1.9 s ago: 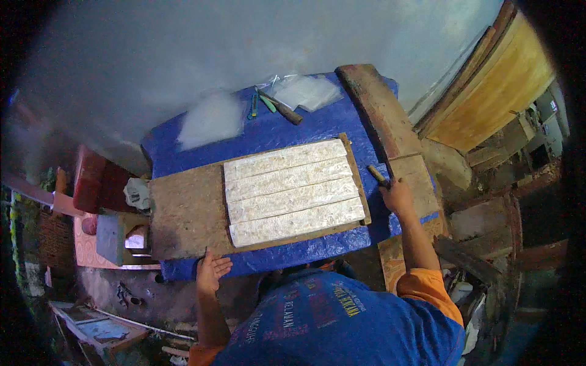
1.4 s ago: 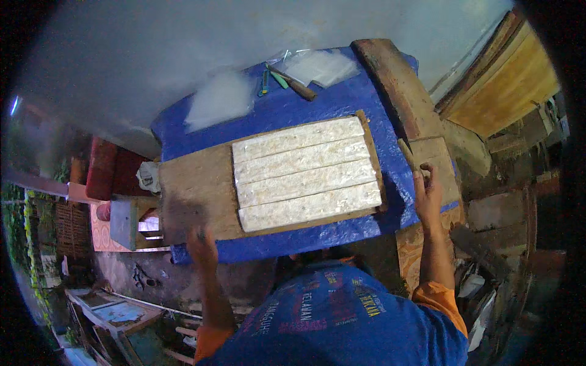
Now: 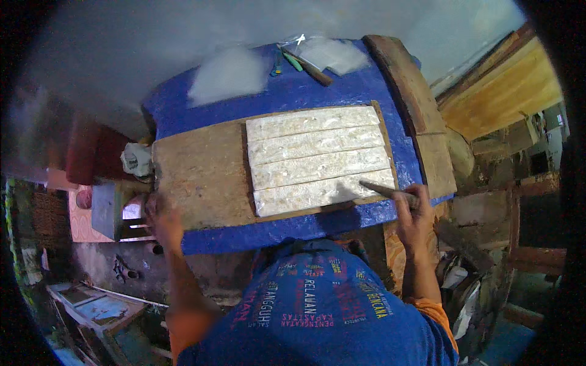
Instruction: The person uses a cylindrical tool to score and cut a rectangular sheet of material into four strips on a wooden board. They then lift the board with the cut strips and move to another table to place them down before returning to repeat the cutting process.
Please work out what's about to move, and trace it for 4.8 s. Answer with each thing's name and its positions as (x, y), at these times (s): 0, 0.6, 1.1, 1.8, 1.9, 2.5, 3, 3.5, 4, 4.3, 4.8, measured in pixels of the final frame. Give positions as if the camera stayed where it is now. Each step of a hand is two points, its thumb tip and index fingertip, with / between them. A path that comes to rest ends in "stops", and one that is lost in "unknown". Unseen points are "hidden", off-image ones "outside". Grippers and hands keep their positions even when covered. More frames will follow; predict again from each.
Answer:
cylindrical wooden tool: (386, 192) (434, 188) (392, 191) (300, 207) (304, 191) (376, 161) (410, 170) (418, 164) (390, 137) (344, 146) (307, 139)
left hand: (175, 212)/(160, 198) (203, 191)/(185, 178) (215, 186)/(196, 173) (221, 182)/(199, 170) (221, 183)/(200, 171) (219, 183)/(198, 172) (216, 186)/(195, 175) unknown
right hand: (398, 194)/(405, 193) (444, 190)/(446, 189) (395, 198)/(405, 188) (307, 219)/(310, 201) (309, 207)/(316, 186) (388, 159)/(391, 156) (425, 169)/(426, 168) (438, 160)/(437, 160) (396, 144)/(402, 137) (359, 147)/(366, 136) (312, 142)/(320, 128)

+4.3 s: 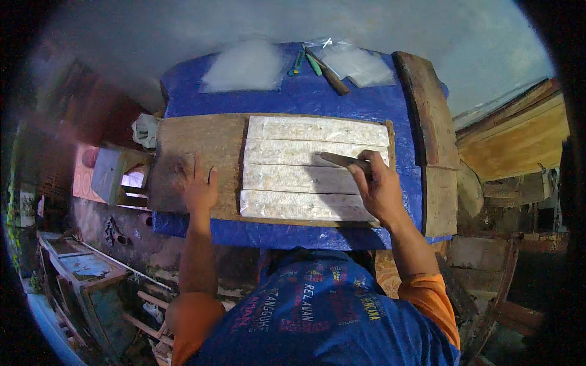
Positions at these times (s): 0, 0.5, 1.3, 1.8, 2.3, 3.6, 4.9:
cylindrical wooden tool: (343, 161) (302, 146) (330, 125) (390, 137) (413, 151) (362, 120) (415, 171)
left hand: (214, 170)/(196, 155) (216, 171)/(197, 155) (215, 171)/(196, 154) (213, 171)/(195, 156) (211, 171)/(195, 155) (215, 171)/(196, 155) (278, 231)/(272, 193)
right hand: (359, 166)/(369, 155) (308, 151)/(320, 137) (348, 122)/(356, 119) (398, 139)/(404, 139) (427, 151)/(430, 151) (376, 128)/(384, 123) (354, 230)/(361, 200)

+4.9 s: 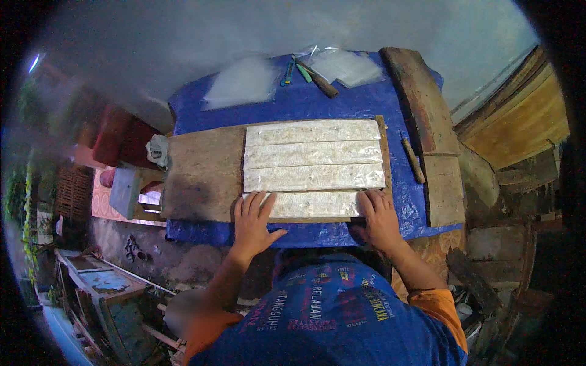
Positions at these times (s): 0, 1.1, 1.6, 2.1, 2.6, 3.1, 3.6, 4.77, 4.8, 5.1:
white plastic-wrapped strip: (314, 178) (314, 178) (314, 178) (314, 178) (314, 178) (305, 179) (302, 180) (306, 182) stops
left hand: (284, 232)/(274, 195) (276, 222)/(270, 192) (255, 207)/(243, 190) (266, 226)/(258, 195) (258, 215)/(245, 188) (245, 191)/(231, 171) (243, 193)/(230, 168) (250, 194)/(245, 179) (250, 194)/(244, 178) (265, 158)/(260, 137)
right hand: (358, 226)/(361, 195) (352, 218)/(360, 188) (364, 206)/(373, 187) (365, 226)/(367, 194) (368, 202)/(385, 175) (353, 180)/(375, 163) (355, 193)/(366, 170) (370, 190)/(373, 174) (371, 189)/(373, 173) (348, 145)/(352, 123)

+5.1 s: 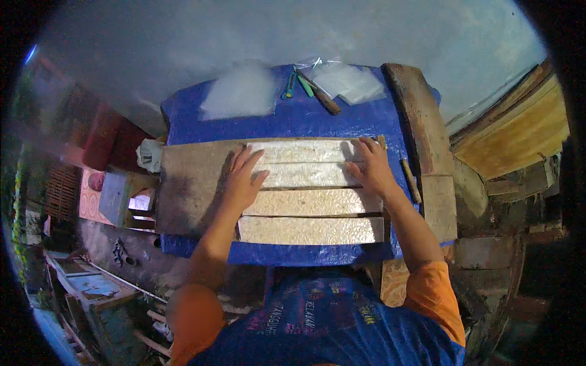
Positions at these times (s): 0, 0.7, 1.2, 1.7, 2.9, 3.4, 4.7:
left hand: (266, 175)/(261, 153) (275, 163)/(271, 136) (294, 169)/(300, 143) (266, 165)/(261, 144) (240, 181)/(231, 164) (247, 191)/(241, 166) (255, 197)/(246, 178)
right hand: (351, 165)/(356, 142) (340, 163)/(346, 134) (324, 164)/(321, 136) (352, 165)/(358, 146) (360, 182)/(375, 173) (364, 190)/(372, 161) (370, 192)/(373, 179)

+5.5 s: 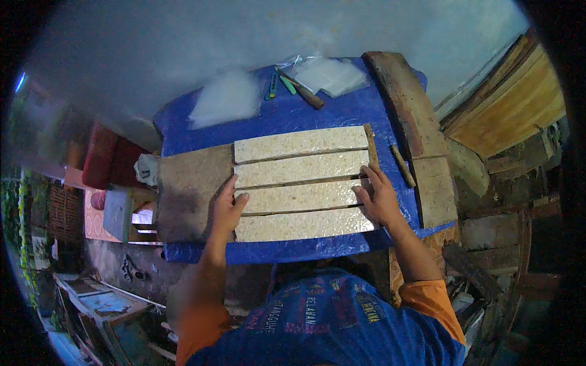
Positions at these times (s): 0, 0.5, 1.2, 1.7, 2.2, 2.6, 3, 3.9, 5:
cylindrical wooden tool: (403, 167) (403, 167) (403, 167) (400, 163) (408, 174) (417, 178) (394, 226) (319, 233) (345, 226)
left hand: (246, 197)/(236, 176) (257, 223)/(245, 200) (260, 224)/(251, 204) (274, 211)/(266, 188) (328, 205)/(330, 178) (327, 207)/(330, 182) (252, 231)/(235, 213) (248, 233)/(234, 217) (233, 237)/(227, 222)
right hand: (358, 190)/(367, 168) (355, 205)/(358, 186) (385, 185)/(396, 169) (405, 187)/(413, 176) (416, 187)/(418, 180) (426, 183)/(428, 177) (403, 227)/(410, 218) (333, 231)/(343, 216) (358, 223)/(367, 212)

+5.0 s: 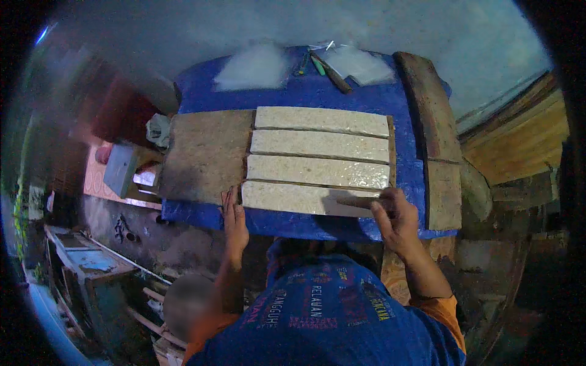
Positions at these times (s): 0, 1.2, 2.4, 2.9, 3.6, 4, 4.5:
cylindrical wooden tool: (363, 203) (390, 179) (332, 163) (403, 188) (362, 151) (319, 138) (278, 138)
left hand: (238, 204)/(234, 188) (239, 207)/(234, 188) (250, 207)/(238, 188) (243, 208)/(233, 190) (245, 208)/(233, 190) (252, 208)/(236, 190) (255, 210)/(238, 189)
right hand: (373, 206)/(382, 197) (396, 189)/(407, 179) (344, 167)/(352, 157) (413, 192)/(418, 188) (372, 158)/(379, 148) (329, 146)/(336, 130) (282, 144)/(291, 128)

